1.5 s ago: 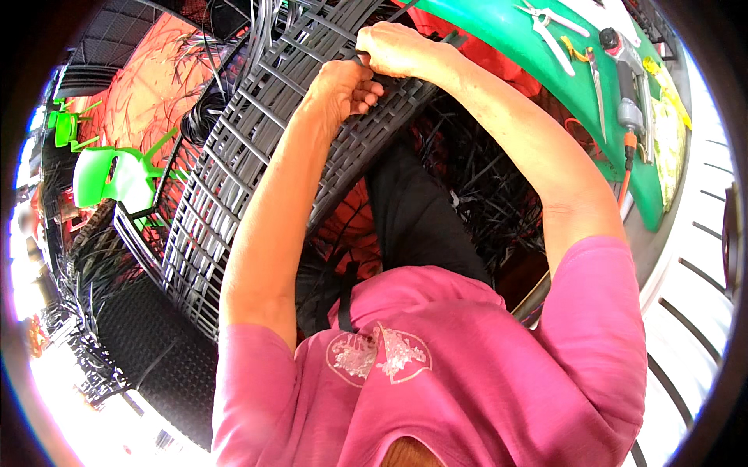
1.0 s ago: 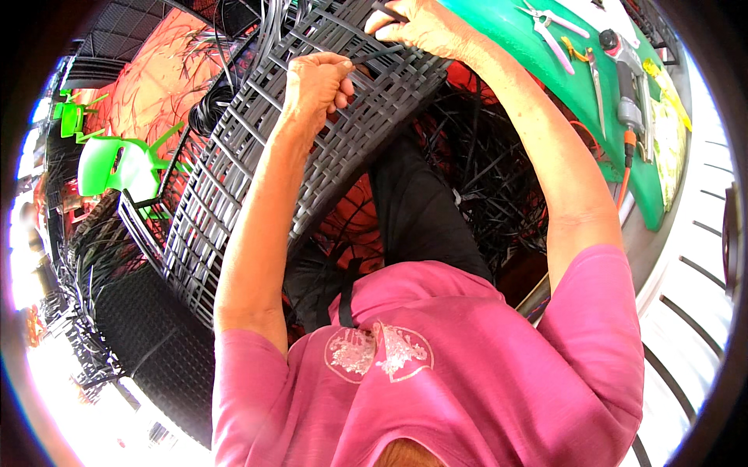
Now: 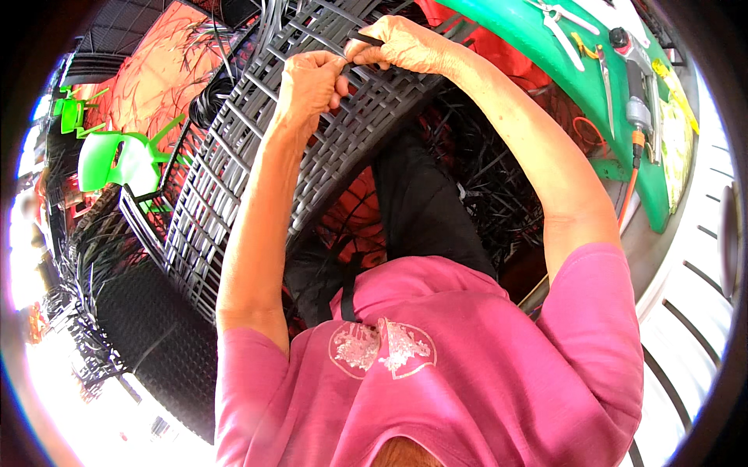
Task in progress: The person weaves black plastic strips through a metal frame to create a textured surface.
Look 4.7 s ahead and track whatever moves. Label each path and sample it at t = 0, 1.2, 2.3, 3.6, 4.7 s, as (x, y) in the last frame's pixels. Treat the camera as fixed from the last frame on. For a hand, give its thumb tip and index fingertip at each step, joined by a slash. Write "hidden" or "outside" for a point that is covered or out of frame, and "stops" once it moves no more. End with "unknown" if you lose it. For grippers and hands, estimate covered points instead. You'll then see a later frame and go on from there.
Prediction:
metal frame with black woven strips: (286, 123) (280, 136) (269, 157) (295, 123) (291, 128)
small black-handled weaving tool: (367, 39) (361, 56) (361, 57) (449, 60) (379, 58)
black plastic strip: (349, 64) (350, 90) (334, 104) (328, 120) (318, 129)
left hand: (341, 58)/(347, 71) (347, 84)/(350, 95) (324, 105)/(327, 114) (303, 136)/(308, 144) (304, 136)/(308, 141)
right hand: (357, 64)/(353, 59) (354, 69)/(348, 56) (345, 81)/(343, 79) (428, 67)/(425, 65) (369, 68)/(367, 58)

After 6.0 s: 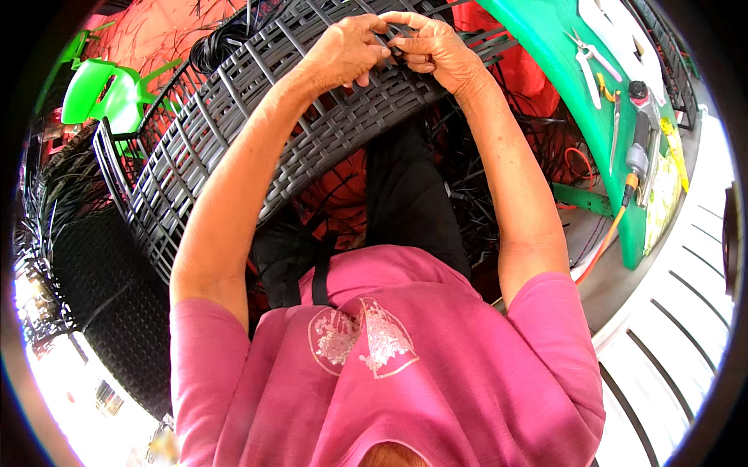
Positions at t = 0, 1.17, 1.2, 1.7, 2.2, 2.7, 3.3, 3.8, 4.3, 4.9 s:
metal frame with black woven strips: (298, 105) (306, 80) (306, 80) (291, 97) (281, 107) (281, 109) (271, 114) (265, 128) (259, 129) (255, 137)
small black-handled weaving tool: (401, 32) (366, 97) (373, 89) (367, 70) (349, 80) (336, 82) (311, 102) (297, 128) (281, 125) (290, 121)
black plastic strip: (393, 51) (347, 93) (350, 91) (354, 78) (321, 97) (326, 101) (290, 123) (272, 143) stops
left hand: (385, 56)/(383, 34) (334, 88)/(339, 82) (338, 90)/(341, 82) (345, 84)/(355, 81) (309, 97)/(316, 95) (322, 103)/(330, 105) (278, 132)/(287, 129) (266, 144)/(269, 151) (255, 152)/(264, 150) (262, 141)/(272, 143)
right hand: (392, 41)/(380, 19) (361, 105)/(370, 98) (366, 100)/(376, 95) (368, 78)/(374, 77) (328, 93)/(323, 84) (330, 93)/(327, 87) (313, 108)/(314, 101) (282, 141)/(272, 130) (282, 136)/(280, 128) (278, 132)/(292, 129)

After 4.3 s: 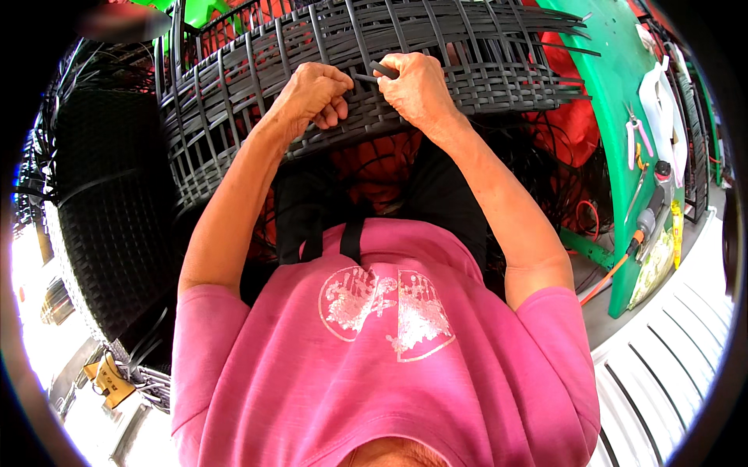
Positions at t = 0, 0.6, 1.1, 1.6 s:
left hand: (346, 83)/(351, 86) (358, 76)/(363, 83) (350, 77)/(356, 74) (346, 86)/(336, 99)

